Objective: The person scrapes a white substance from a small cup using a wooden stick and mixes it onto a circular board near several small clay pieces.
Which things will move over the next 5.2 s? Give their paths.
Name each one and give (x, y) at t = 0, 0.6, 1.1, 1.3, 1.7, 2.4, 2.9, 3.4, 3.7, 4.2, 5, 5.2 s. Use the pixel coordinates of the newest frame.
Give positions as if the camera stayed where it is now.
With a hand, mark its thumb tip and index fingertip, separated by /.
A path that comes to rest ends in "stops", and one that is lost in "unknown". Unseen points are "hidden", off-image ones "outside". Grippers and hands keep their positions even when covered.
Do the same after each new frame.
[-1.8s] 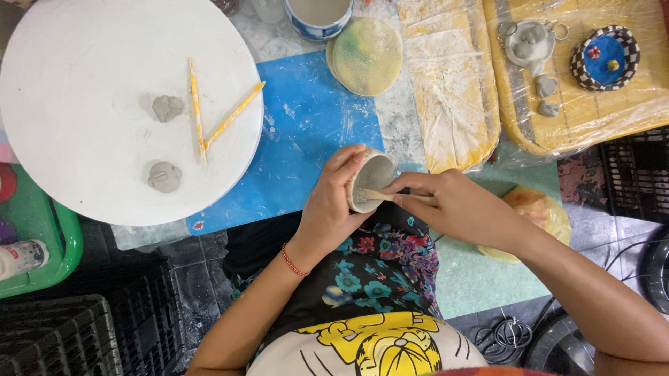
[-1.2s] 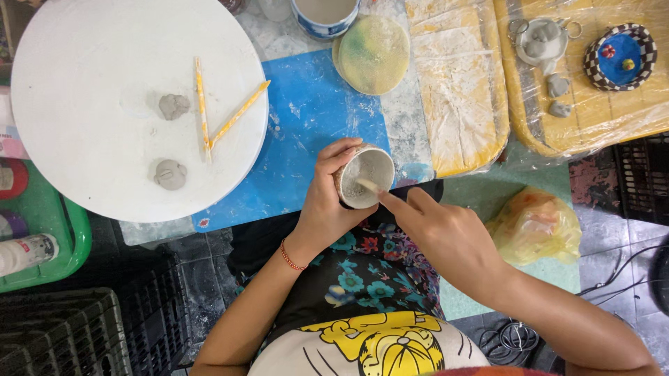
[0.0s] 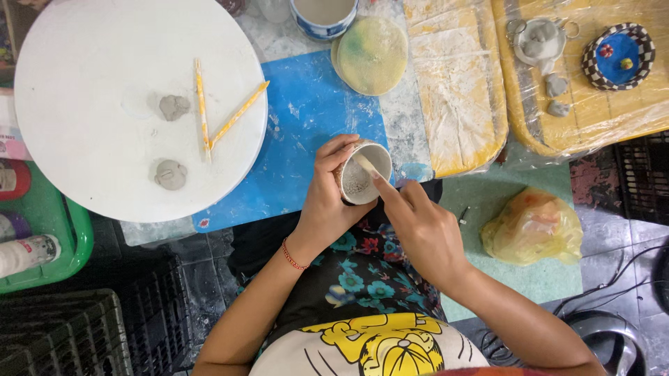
flat wooden stick: (370, 169) (367, 171) (364, 168) (363, 170) (383, 167) (370, 188) (377, 181) (384, 157) (383, 172) (367, 193) (380, 183) (378, 197)
left hand: (385, 194)/(354, 149) (383, 193)/(351, 146) (385, 195)/(352, 148) (383, 194)/(351, 147) (380, 198)/(359, 148) (381, 196)/(360, 151) (379, 195)/(362, 152) (375, 196)/(360, 151) (375, 194)/(366, 151) (375, 190)/(365, 159) (369, 183)/(371, 160) (372, 181)/(370, 162)
right hand: (393, 209)/(379, 176) (384, 207)/(375, 177) (379, 203)/(370, 175) (382, 209)/(371, 181) (397, 202)/(388, 175) (394, 221)/(381, 192) (401, 210)/(389, 184) (421, 192)/(397, 161) (429, 214)/(394, 174) (393, 216)/(376, 191) (414, 221)/(389, 184) (399, 217)/(379, 193)

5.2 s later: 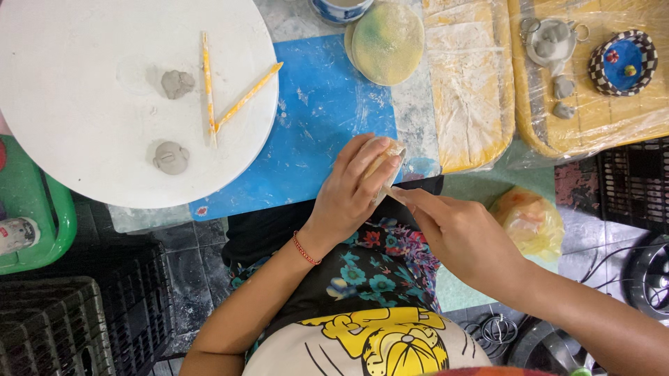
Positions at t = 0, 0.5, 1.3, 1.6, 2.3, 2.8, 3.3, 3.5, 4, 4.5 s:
small ceramic cup: (385, 169) (377, 161) (372, 163) (369, 158) (369, 161) (380, 168) (406, 161) (424, 139) (446, 103) (446, 103)
flat wooden stick: (395, 194) (403, 159) (407, 154) (392, 171) (380, 177) (421, 179) (499, 176) (500, 145) (477, 113) (478, 87)
left hand: (388, 178)/(396, 158) (380, 176)/(384, 149) (382, 177)/(368, 144) (379, 173)/(367, 141) (385, 183)/(362, 136) (390, 193)/(368, 140) (423, 192)/(391, 120) (434, 170)/(417, 104) (428, 182)/(411, 112) (175, 116)/(138, 87)
right hand: (416, 216)/(397, 191) (448, 206)/(416, 168) (429, 192)/(406, 159) (418, 201)/(402, 172) (408, 200)/(394, 176) (425, 199)/(417, 182) (459, 183)/(470, 172) (472, 151)/(471, 138) (505, 121)/(506, 116) unknown

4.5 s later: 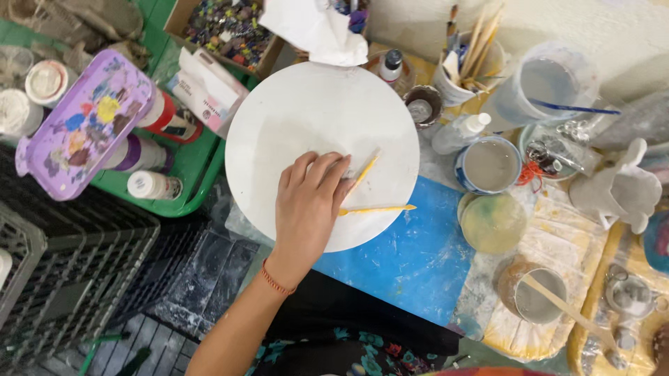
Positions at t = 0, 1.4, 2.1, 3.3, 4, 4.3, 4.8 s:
round white turntable board: (322, 157) (373, 190) (402, 210) stops
small gray clay lump: hidden hidden (365, 166) (350, 155) stops
pair of thin yellow sculpting tools: (368, 194) (368, 194) (368, 194) (486, 240) (504, 268) (514, 274) (514, 274)
left hand: (351, 184)/(345, 159) (336, 198)/(353, 191) (363, 174)/(376, 161) (347, 160)/(354, 149) (349, 156)/(356, 153) (352, 154)/(358, 152) (352, 149)/(360, 151)

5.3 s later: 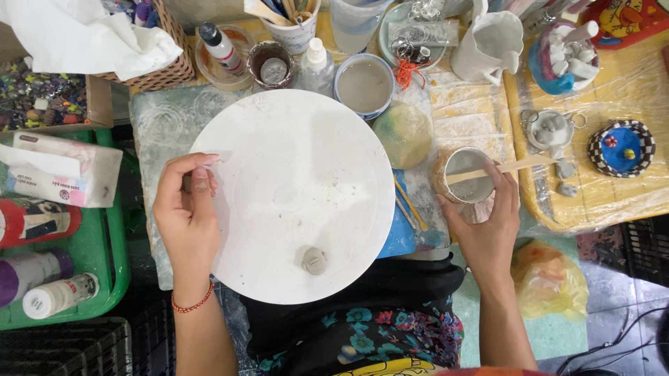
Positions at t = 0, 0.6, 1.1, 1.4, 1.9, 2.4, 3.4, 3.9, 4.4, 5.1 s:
small ceramic cup: (466, 175) (416, 226) (408, 194) stops
flat wooden stick: (500, 169) (442, 213) (437, 184) (442, 178) (463, 188) (482, 175) (390, 207) (399, 210) (401, 209) (400, 200)
small gray clay lump: (199, 178) (194, 179) (189, 179) (219, 187) (176, 197) (139, 207) hidden hidden hidden hidden
left hand: (206, 168)/(214, 162) (205, 167)/(212, 161) (197, 166)/(203, 160) (224, 202)/(224, 193) (214, 215)/(234, 199) (159, 187)/(158, 171) (186, 202)/(198, 197) (189, 200)/(196, 194) (188, 195)/(195, 190) (188, 192)/(193, 185)
right hand: (443, 202)/(486, 163) (401, 253)/(432, 208) (386, 226)/(419, 179) (421, 232)/(465, 199) (471, 184)/(465, 182) (478, 168)/(459, 160) (429, 256)/(404, 212) (425, 255)/(401, 210) (422, 250)/(401, 205) (422, 242)/(400, 198)

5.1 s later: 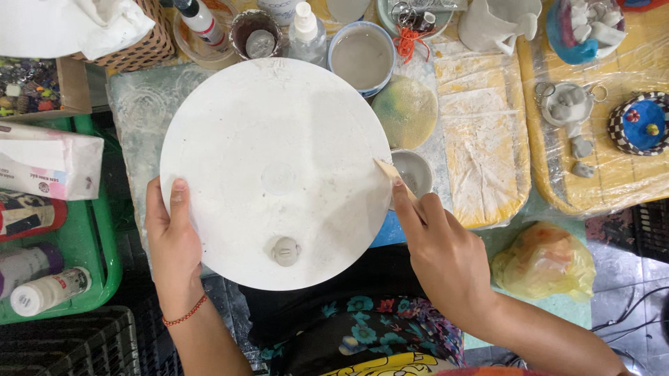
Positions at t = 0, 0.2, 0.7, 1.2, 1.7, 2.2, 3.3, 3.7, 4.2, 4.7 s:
flat wooden stick: (400, 185) (398, 195) (398, 198) (400, 189) (392, 175) (395, 207) (364, 271) (363, 258) (330, 193) (302, 145)
round white turntable board: (276, 173) (276, 178) (276, 176) (277, 174) (279, 177) (276, 179) (295, 169) stops
left hand: (177, 180)/(183, 173) (178, 176)/(185, 168) (179, 168)/(186, 161) (179, 163)/(185, 155) (181, 155)/(188, 149) (175, 170)/(182, 162) (288, 272)/(298, 271) (315, 274)/(327, 290) (319, 270)/(330, 289) (320, 268)/(330, 289)
right hand: (424, 229)/(401, 183) (425, 243)/(402, 195) (420, 244)/(402, 195) (426, 235)/(407, 191) (444, 188)/(413, 170) (439, 220)/(416, 199) (390, 287)/(383, 266) (387, 280)/(378, 259) (352, 214)/(351, 198) (320, 165)/(319, 153)

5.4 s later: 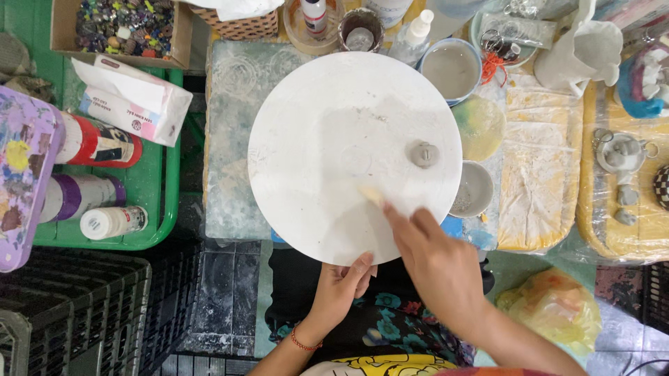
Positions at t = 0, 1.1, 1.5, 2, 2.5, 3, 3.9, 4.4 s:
flat wooden stick: (377, 200) (352, 165) (351, 143) (332, 199) (335, 154) (339, 237) (335, 235) (332, 255)
round white turntable board: (354, 158) (354, 160) (357, 159) (359, 153) (359, 160) (370, 155) (362, 160) (365, 159)
left hand: (368, 254)/(371, 267) (374, 254)/(379, 263) (380, 255)/(384, 265) (378, 249)/(380, 254) (395, 259)/(398, 257) (395, 254)/(397, 263) (402, 262)/(402, 240) (366, 260)/(369, 260)
right hand: (399, 235)/(390, 205) (370, 190)/(365, 176) (367, 168)/(366, 162) (366, 236)/(349, 204) (356, 175)/(350, 163) (378, 268)/(349, 235) (365, 254)/(350, 235) (362, 276)/(343, 254)

